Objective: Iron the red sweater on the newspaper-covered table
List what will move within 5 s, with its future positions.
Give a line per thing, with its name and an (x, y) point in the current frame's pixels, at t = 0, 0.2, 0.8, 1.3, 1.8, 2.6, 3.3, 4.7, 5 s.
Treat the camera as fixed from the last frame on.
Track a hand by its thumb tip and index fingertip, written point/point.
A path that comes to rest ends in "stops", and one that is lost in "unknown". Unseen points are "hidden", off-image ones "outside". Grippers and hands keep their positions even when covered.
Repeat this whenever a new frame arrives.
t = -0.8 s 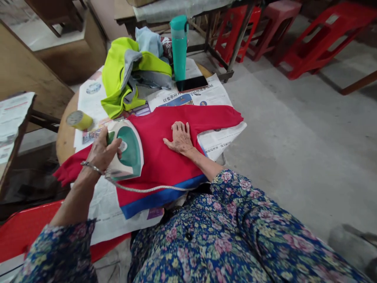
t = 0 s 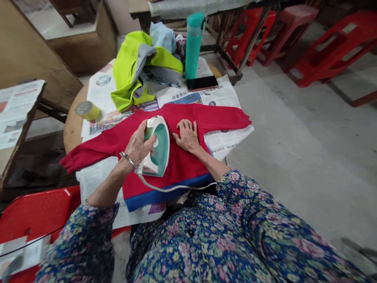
white and green iron: (154, 146) (141, 142) (159, 166) (125, 141) (129, 173) (129, 180) (129, 186) hidden (158, 163)
left hand: (157, 138)/(155, 127) (143, 134)/(139, 126) (162, 158)/(156, 138) (122, 130)/(120, 124) (128, 163)/(123, 154) unknown

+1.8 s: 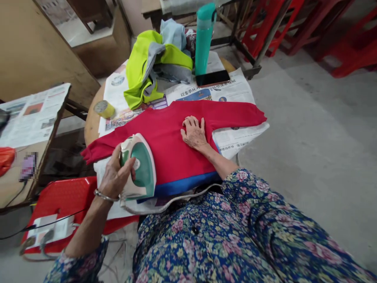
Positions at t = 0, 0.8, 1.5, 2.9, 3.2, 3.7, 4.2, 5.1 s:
white and green iron: (137, 167) (138, 173) (138, 178) hidden (165, 158) (162, 159) (193, 166) (212, 138)
right hand: (182, 131)/(179, 126) (182, 131)/(180, 127) (183, 130)/(180, 125) (183, 130)/(179, 126) (184, 131)/(180, 127) (149, 156)/(156, 147) (191, 164)/(191, 156) (208, 131)/(206, 124)

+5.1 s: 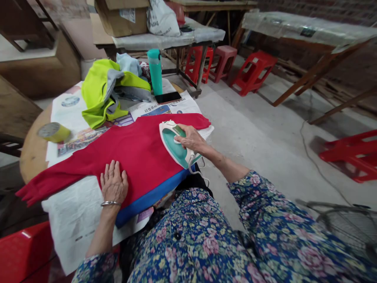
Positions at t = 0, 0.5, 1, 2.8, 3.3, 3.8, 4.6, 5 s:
white and green iron: (178, 143) (197, 128) hidden (146, 124) (131, 128) (173, 126) (178, 150) (184, 148)
left hand: (122, 170)/(117, 162) (123, 171)/(119, 162) (123, 172)/(119, 161) (160, 162)/(157, 151) (160, 161)/(156, 150) (160, 160)/(155, 149) stops
right hand: (174, 138)/(172, 133) (192, 122)/(192, 120) unknown

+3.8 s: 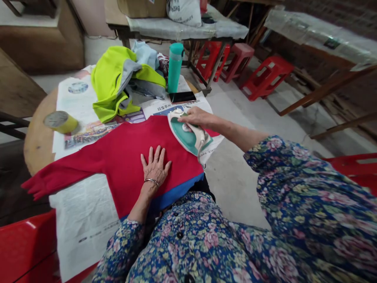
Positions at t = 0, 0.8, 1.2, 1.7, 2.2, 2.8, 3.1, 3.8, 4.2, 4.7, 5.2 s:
white and green iron: (188, 130) (191, 157) (198, 155) (191, 153) (190, 167) (170, 165) (160, 144) (147, 185) (151, 194) (160, 182) (134, 164)
left hand: (167, 161)/(164, 149) (168, 161)/(164, 149) (167, 160)/(163, 148) (167, 160)/(163, 148) (166, 160)/(163, 149) (156, 183)/(150, 170) (152, 198)/(152, 184) (116, 208)/(119, 199) (117, 200)/(124, 193) (119, 200)/(124, 193) (117, 193)/(122, 191)
right hand: (176, 124)/(187, 126) (186, 153)/(191, 148) (192, 150)/(198, 146) (187, 151)/(191, 146) (188, 166)/(188, 160) (166, 162)/(166, 156) (153, 138)/(160, 134) (150, 191)/(145, 184) (161, 204)/(146, 202) (167, 187)/(156, 181) (130, 161)/(131, 160)

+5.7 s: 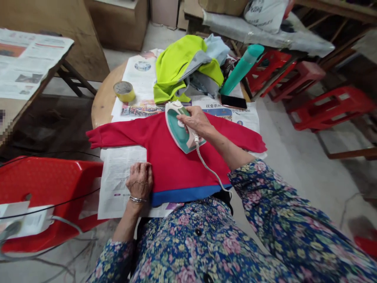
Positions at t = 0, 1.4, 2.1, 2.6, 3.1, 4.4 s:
white and green iron: (183, 126) (260, 141) (248, 151) (236, 135) hidden (238, 151)
left hand: (147, 166)/(150, 166) (143, 161)/(143, 161) (202, 143)/(203, 133) stops
right hand: (176, 118)/(179, 119) (260, 128)/(264, 132) (247, 141)/(251, 144) (235, 127)/(242, 130) unknown

